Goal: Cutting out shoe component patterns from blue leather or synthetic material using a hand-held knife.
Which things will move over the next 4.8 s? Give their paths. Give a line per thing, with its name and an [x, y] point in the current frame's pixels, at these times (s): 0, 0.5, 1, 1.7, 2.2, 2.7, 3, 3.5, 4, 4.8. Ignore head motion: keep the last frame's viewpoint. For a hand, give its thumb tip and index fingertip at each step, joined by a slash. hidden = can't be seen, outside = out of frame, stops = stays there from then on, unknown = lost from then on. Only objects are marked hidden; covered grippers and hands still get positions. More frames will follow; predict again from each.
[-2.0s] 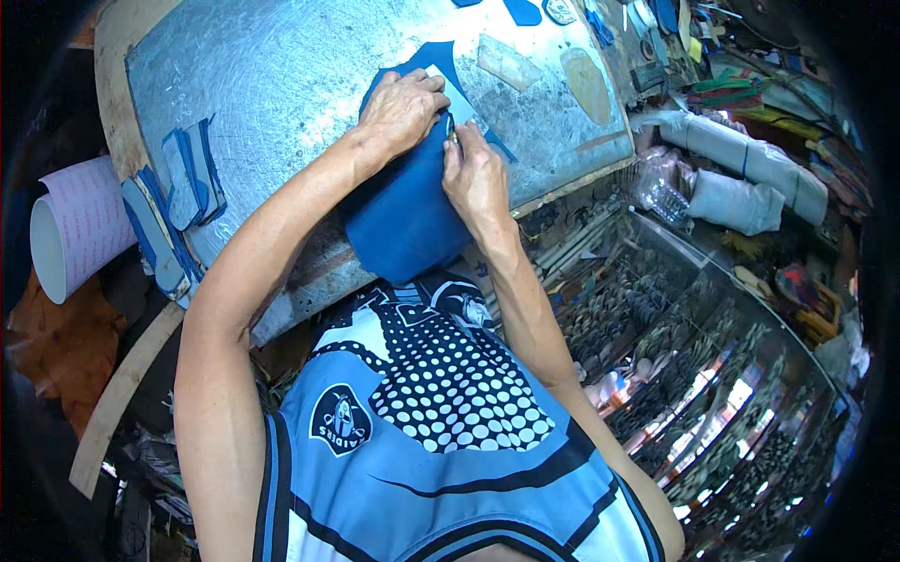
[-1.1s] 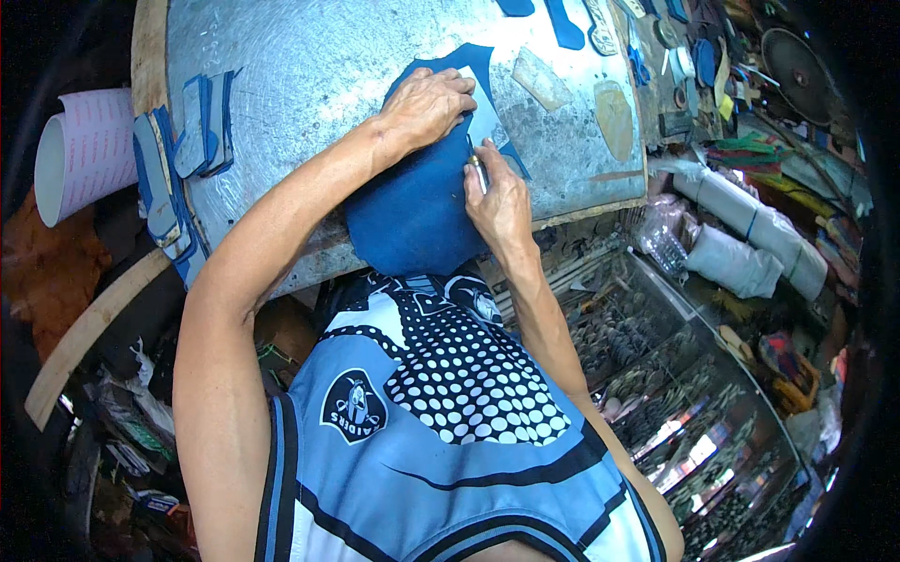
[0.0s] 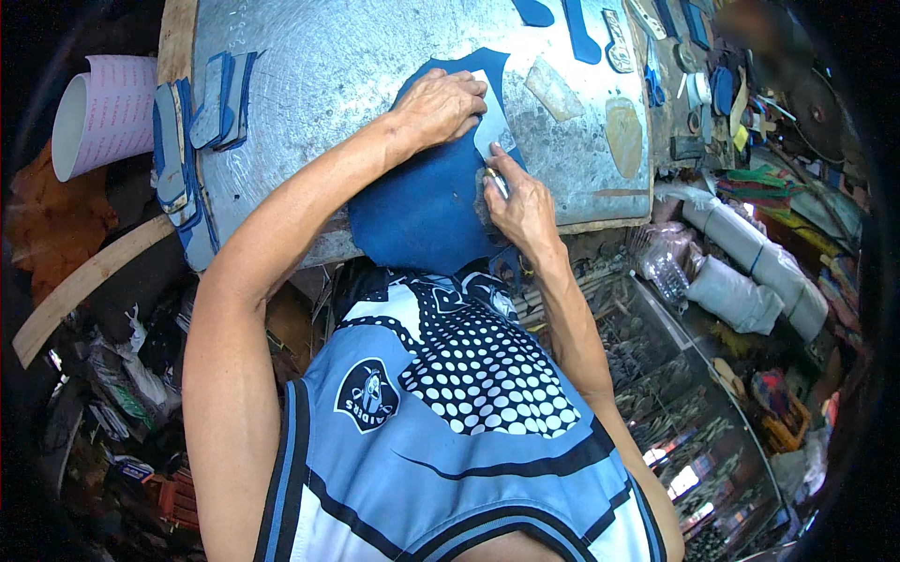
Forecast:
large blue leather sheet: [419, 190] [432, 196] [430, 203] [395, 163] [401, 150] stops
hand-held cutting knife: [496, 181] [499, 178] [510, 172] [512, 156] [530, 136] [488, 66] [488, 70] [516, 64] [511, 89] [522, 131]
left hand: [471, 126]/[478, 110] [481, 139]/[478, 103] [475, 139]/[477, 103] [482, 140]/[471, 101] [471, 143]/[461, 104] [482, 144]/[471, 106] [488, 147]/[478, 107] [491, 150]/[479, 105] [497, 144]/[491, 96] [498, 142]/[488, 95]
right hand: [492, 180]/[493, 160] [500, 184]/[497, 164] [518, 178]/[508, 162] [529, 157]/[510, 146] [545, 135]/[521, 127] [500, 68]/[484, 57] [497, 72]/[480, 62] [524, 68]/[507, 59] [513, 98]/[511, 78] [527, 133]/[523, 117]

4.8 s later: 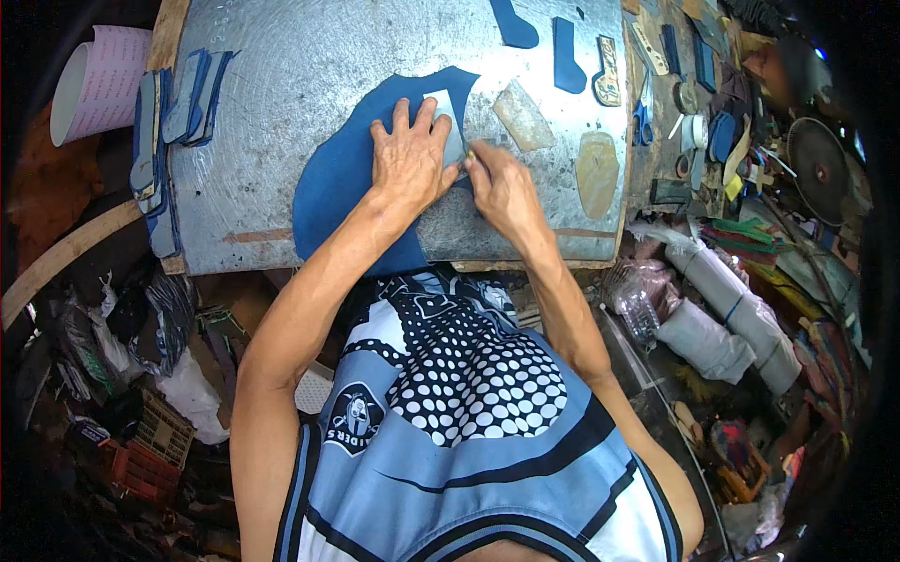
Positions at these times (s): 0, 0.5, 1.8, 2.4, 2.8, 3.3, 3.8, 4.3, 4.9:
hand-held cutting knife: [471, 157] [483, 198] [561, 57] [499, 120] [467, 189] [479, 198] stops
gray sock-shaped template: [451, 135] [451, 135] [513, 23] [498, 25] stops
left hand: [449, 167]/[444, 119] [445, 177]/[432, 130] [426, 166]/[419, 131] [424, 165]/[419, 133] [414, 178]/[410, 140] [344, 134]/[328, 108] [345, 122]/[337, 116] [345, 120]/[351, 111] [383, 111]/[372, 108]
right hand: [475, 160]/[476, 143] [492, 212]/[489, 192] [535, 50]/[537, 49] [485, 116]/[490, 103] [450, 175]/[449, 163] [461, 170]/[459, 156] [466, 171]/[463, 157] [466, 172]/[464, 157] [472, 166]/[468, 152]

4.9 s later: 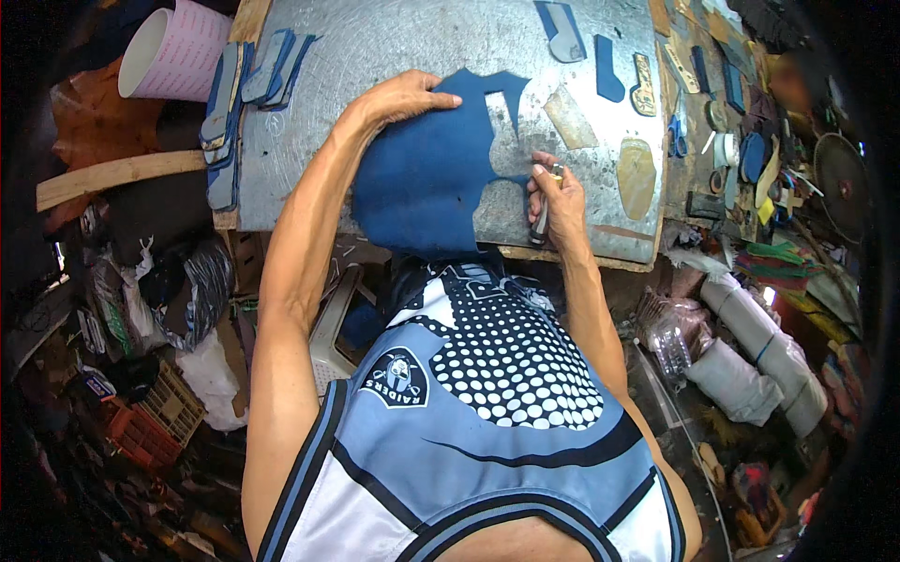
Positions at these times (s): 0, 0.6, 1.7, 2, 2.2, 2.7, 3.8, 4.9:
large blue leather sheet: [426, 166] hidden [498, 103] stops
hand-held cutting knife: [546, 204] [545, 204] [652, 200] [659, 204] [658, 199] [661, 197] [602, 273] [609, 318]
yellowish oval template: [636, 178] [636, 178] [636, 178] [636, 178] [636, 178] [646, 168] [562, 224] [583, 270]
right hand: [536, 169]/[532, 157] [551, 170]/[544, 158] [630, 189]/[646, 181] [632, 191]/[670, 187] [628, 189]/[667, 185] [637, 188]/[673, 180] [589, 247]/[600, 233] [602, 293]/[611, 282]

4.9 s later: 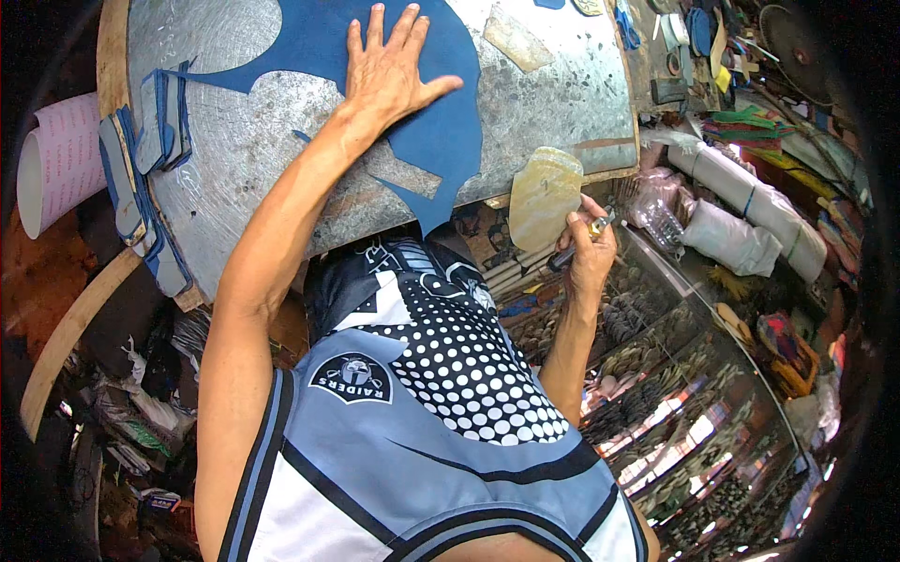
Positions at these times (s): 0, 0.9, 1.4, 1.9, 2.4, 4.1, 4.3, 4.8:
hand-held cutting knife: [588, 235] [517, 118] [500, 126] [498, 127] [508, 124] [516, 143] [510, 146] [511, 150]
yellowish oval template: [544, 198] [460, 119] [446, 120] [444, 120] [453, 124] [447, 118] stops
left hand: [446, 70]/[426, 17] [455, 179]/[433, 129] [440, 175]/[420, 127] [430, 165]/[412, 111] [432, 159]/[426, 110] [432, 177]/[421, 144] stops
right hand: [572, 212]/[579, 195] [491, 114]/[494, 98] [485, 129]/[485, 99] [478, 131]/[479, 100] [486, 135]/[488, 112] [496, 147]/[492, 126] stops

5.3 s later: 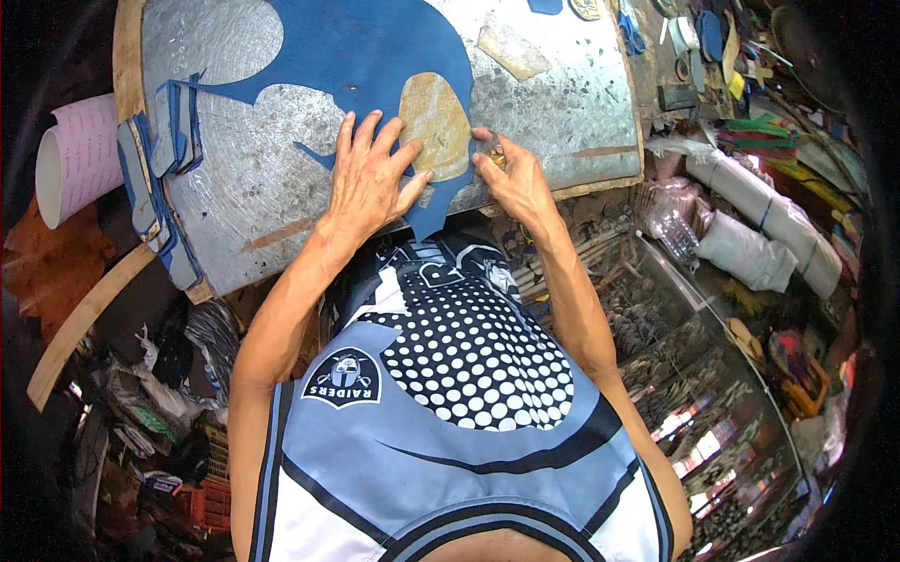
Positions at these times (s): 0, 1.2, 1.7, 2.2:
hand-held cutting knife: [498, 156] [514, 98] [509, 97] [512, 132]
yellowish oval template: [435, 126] [559, 111] stops
left hand: [422, 174]/[418, 143] [570, 140]/[539, 113] [487, 192]/[502, 155] [505, 104]/[512, 107]
right hand: [479, 153]/[478, 133] [506, 103]/[511, 93] [509, 104]/[513, 93] [511, 132]/[514, 122]

